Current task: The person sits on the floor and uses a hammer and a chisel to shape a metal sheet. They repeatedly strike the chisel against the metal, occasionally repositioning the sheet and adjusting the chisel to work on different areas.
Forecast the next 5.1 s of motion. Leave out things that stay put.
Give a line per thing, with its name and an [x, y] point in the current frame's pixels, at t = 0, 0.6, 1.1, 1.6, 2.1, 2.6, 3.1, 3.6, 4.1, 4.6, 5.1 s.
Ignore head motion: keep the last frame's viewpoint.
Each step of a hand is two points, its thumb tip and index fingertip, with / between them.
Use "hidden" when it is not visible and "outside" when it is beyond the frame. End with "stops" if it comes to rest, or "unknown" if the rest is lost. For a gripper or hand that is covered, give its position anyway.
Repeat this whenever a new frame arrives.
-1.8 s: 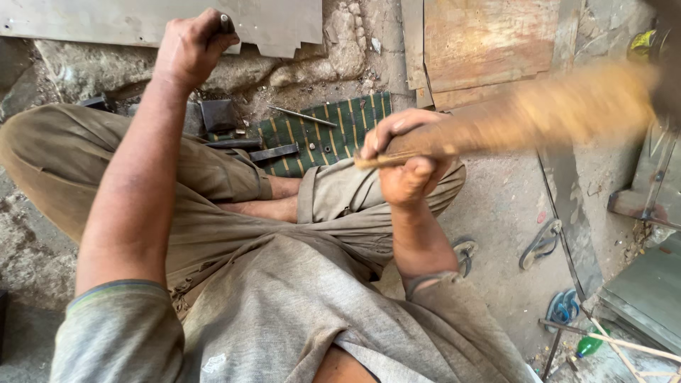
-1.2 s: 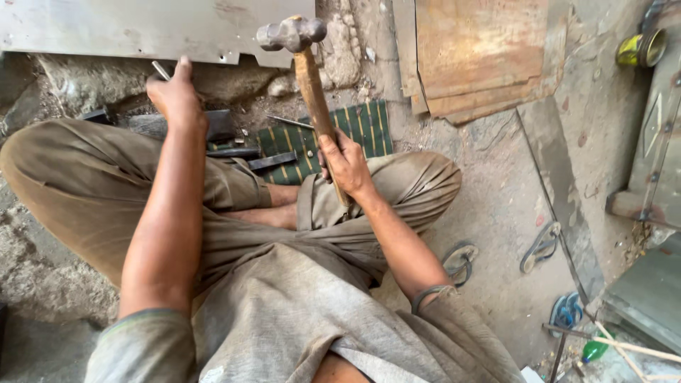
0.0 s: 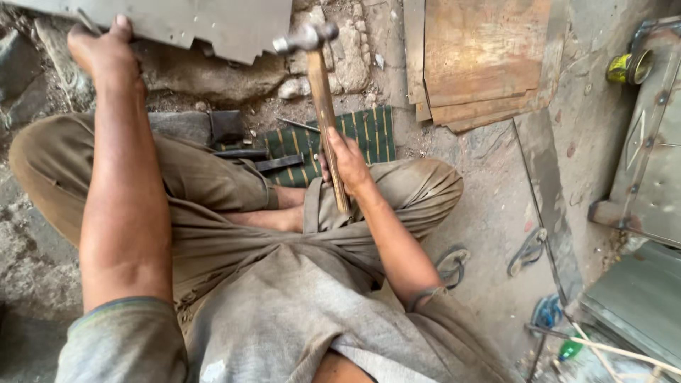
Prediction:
ball-peen hammer with wooden handle: [321, 96] [330, 118] [361, 101] [298, 93] [323, 101] [271, 73] [317, 135] [325, 151] [333, 167] stops
gray metal sheet with notched corners: [165, 21] [152, 20] [152, 20] [152, 20] outside outside outside [416, 78] [427, 56] [302, 12] [165, 55]
thin pointed steel chisel: [92, 26] [89, 47] [198, 34] [245, 42] [124, 38] [122, 14] [80, 10] [436, 184] [298, 147] [167, 112] [43, 79]
left hand: [121, 20]/[98, 23] [88, 31]/[77, 22] [196, 25]/[183, 15] [251, 51]/[237, 48] [149, 16]/[137, 25] [145, 9]/[127, 19] outside/[110, 6] [468, 185]/[464, 190] [317, 20]/[308, 32] [233, 32]/[224, 29] [65, 51]/[64, 49]
right hand: [334, 134]/[324, 153] [341, 147]/[329, 164] [367, 157]/[347, 161] [315, 135]/[325, 135] [333, 140]/[328, 152] [288, 113]/[302, 123] [330, 157]/[329, 179] [371, 166]/[351, 151] [440, 195]/[441, 182] [407, 165]/[400, 152] [305, 60]/[303, 57]

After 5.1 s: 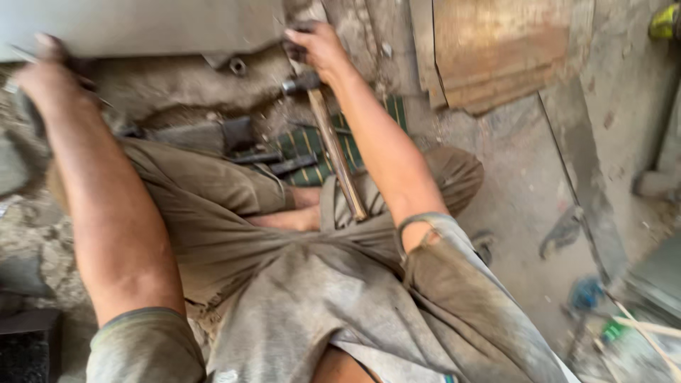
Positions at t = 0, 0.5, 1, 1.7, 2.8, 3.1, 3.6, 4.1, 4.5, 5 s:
ball-peen hammer with wooden handle: [330, 138] [330, 138] [330, 138] [330, 138] [292, 71] [306, 85] [291, 62] [317, 176] stops
gray metal sheet with notched corners: [144, 27] [160, 29] [162, 39] [138, 26] [138, 26] [147, 18] outside outside outside outside
thin pointed steel chisel: [32, 57] [29, 54] hidden hidden [203, 7] [123, 55] [100, 13] [54, 41] [24, 45] [142, 62]
left hand: [49, 28]/[51, 26] [38, 35]/[38, 39] [50, 35]/[58, 34] [39, 41]/[56, 37] [213, 19]/[216, 5] [146, 35]/[141, 41] [134, 4]/[110, 9] outside [24, 4]/[31, 18] [145, 23]/[146, 37]
right hand: [291, 28]/[291, 25] [290, 29]/[294, 38] [288, 29]/[287, 36] [309, 62]/[334, 43] [317, 130]/[326, 123] [321, 132]/[317, 133] [296, 103]/[296, 59] [313, 161]/[331, 147] [304, 3]/[299, 15] outside

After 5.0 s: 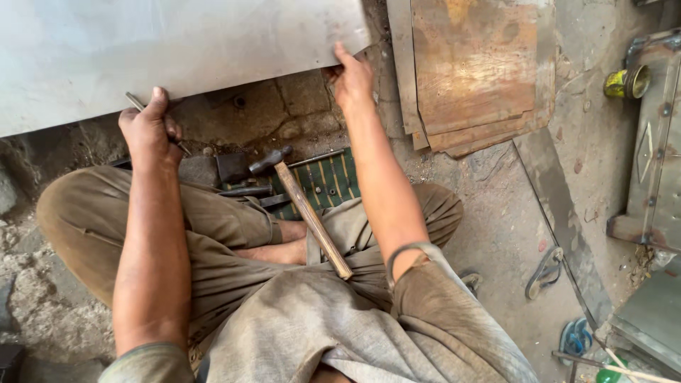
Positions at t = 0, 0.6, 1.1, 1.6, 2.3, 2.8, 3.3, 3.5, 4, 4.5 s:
ball-peen hammer with wooden handle: [306, 211] [306, 211] [306, 211] [423, 154] [317, 141] [271, 108] [308, 200] stops
gray metal sheet with notched corners: [170, 51] [220, 69] [230, 92] [230, 92] [201, 69] [213, 58] [214, 48] [226, 49] [237, 64] [239, 77]
thin pointed steel chisel: [152, 117] [182, 95] [202, 80] [241, 91] [142, 96] [132, 63] [118, 85] [111, 97] [159, 111] [139, 105]
left hand: [157, 85]/[157, 96] [203, 87]/[199, 95] [191, 72]/[175, 58] [248, 93]/[238, 91] [166, 84]/[160, 90] [162, 58]/[149, 67] [98, 44]/[122, 53] [115, 72]/[133, 80] [178, 91]/[185, 103] [157, 90]/[155, 96]
right hand: [342, 42]/[341, 39] [349, 95]/[348, 100] [306, 178]/[323, 174] [390, 226]/[375, 194] [325, 170]/[322, 177] [285, 130]/[289, 134] [340, 128]/[318, 135] [340, 100]/[334, 99] [393, 86]/[391, 85] [391, 93]/[388, 94]

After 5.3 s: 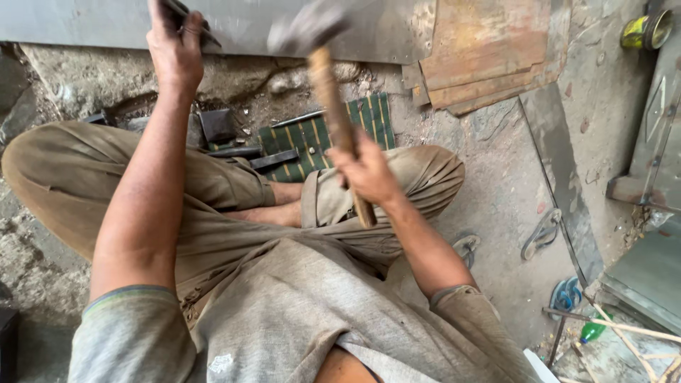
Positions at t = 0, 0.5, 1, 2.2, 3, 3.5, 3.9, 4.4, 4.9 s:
ball-peen hammer with wooden handle: [332, 106] [303, 72] [326, 47] [289, 167] [297, 138] [297, 142] [303, 137] [341, 81] [310, 69]
gray metal sheet with notched corners: [229, 26] [229, 26] outside outside [210, 22] [212, 31] [230, 22] stops
thin pointed steel chisel: [189, 19] [197, 16] [93, 11] [114, 80] [125, 78] [136, 89] [170, 34] [199, 26] [204, 14]
left hand: [192, 15]/outside [202, 13]/[199, 17] outside [115, 48]/[128, 59] [127, 52]/[130, 57] [133, 55]/[136, 64] [154, 28]/[149, 24] [201, 12]/[188, 6] [216, 20]/[210, 15]
right hand: [332, 150]/[333, 142] [320, 110]/[317, 111] [341, 119]/[325, 109] [366, 18]/[363, 21] [293, 162]/[298, 152] [293, 158]/[295, 153] [304, 167]/[308, 163] [342, 131]/[336, 129] [327, 104]/[325, 119]

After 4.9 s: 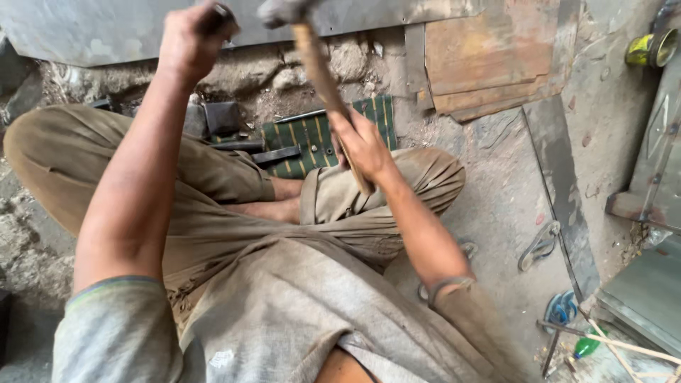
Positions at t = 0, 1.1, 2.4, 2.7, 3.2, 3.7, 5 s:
ball-peen hammer with wooden handle: [321, 80] [314, 87] [316, 137] [316, 140] [331, 137] [360, 107] [278, 53]
gray metal sheet with notched corners: [245, 21] outside [268, 28] [268, 32] [278, 27] [278, 27] outside
thin pointed steel chisel: [220, 16] [134, 67] [149, 48] [153, 51] [188, 28] [216, 33] outside
left hand: [231, 22]/[226, 17] [91, 6]/[89, 18] [174, 41]/[170, 44] [174, 47]/[169, 49] [174, 11]/outside [218, 18]/[209, 7] [193, 12]/[160, 5]
right hand: [335, 115]/[331, 129] [324, 122]/[322, 138] [326, 142]/[313, 167] [326, 142]/[313, 166] [338, 159]/[329, 174] [362, 150]/[345, 155] [311, 96]/[312, 99]

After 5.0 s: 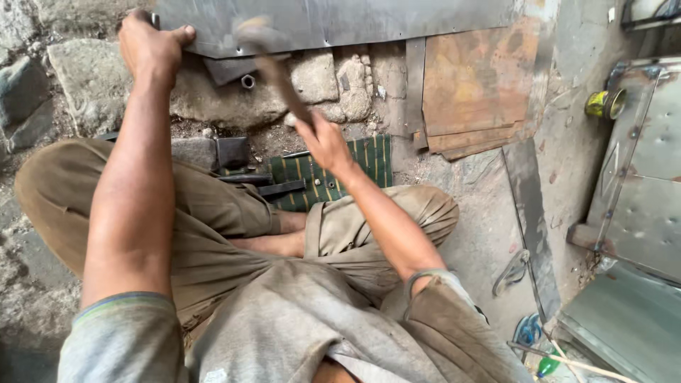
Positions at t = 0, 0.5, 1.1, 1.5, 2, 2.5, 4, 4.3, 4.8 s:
ball-peen hammer with wooden handle: [282, 85] [325, 172] [332, 217] [332, 217] [332, 217] [310, 157] [280, 55] [270, 55] [255, 69]
gray metal sheet with notched corners: [330, 21] [351, 17] [378, 59] outside [265, 10] [276, 23] [242, 34] [271, 29] [262, 42]
thin pointed steel chisel: [155, 21] [166, 35] [265, 109] [146, 131] [147, 66] [147, 34] hidden hidden hidden
left hand: [191, 38]/[157, 29] [203, 46]/[192, 43] [286, 75]/[278, 93] [199, 113]/[197, 117] [217, 92]/[227, 101] [195, 20]/outside [160, 20]/[121, 14] [175, 23]/[135, 26] [161, 36]/[117, 27]
right hand: [309, 123]/[308, 124] [322, 174]/[329, 168] [408, 190]/[404, 182] [359, 174]/[352, 172] [440, 33]/[437, 50] [297, 168]/[317, 136] [292, 97]/[303, 66] [280, 93]/[288, 63] [264, 102]/[269, 72]

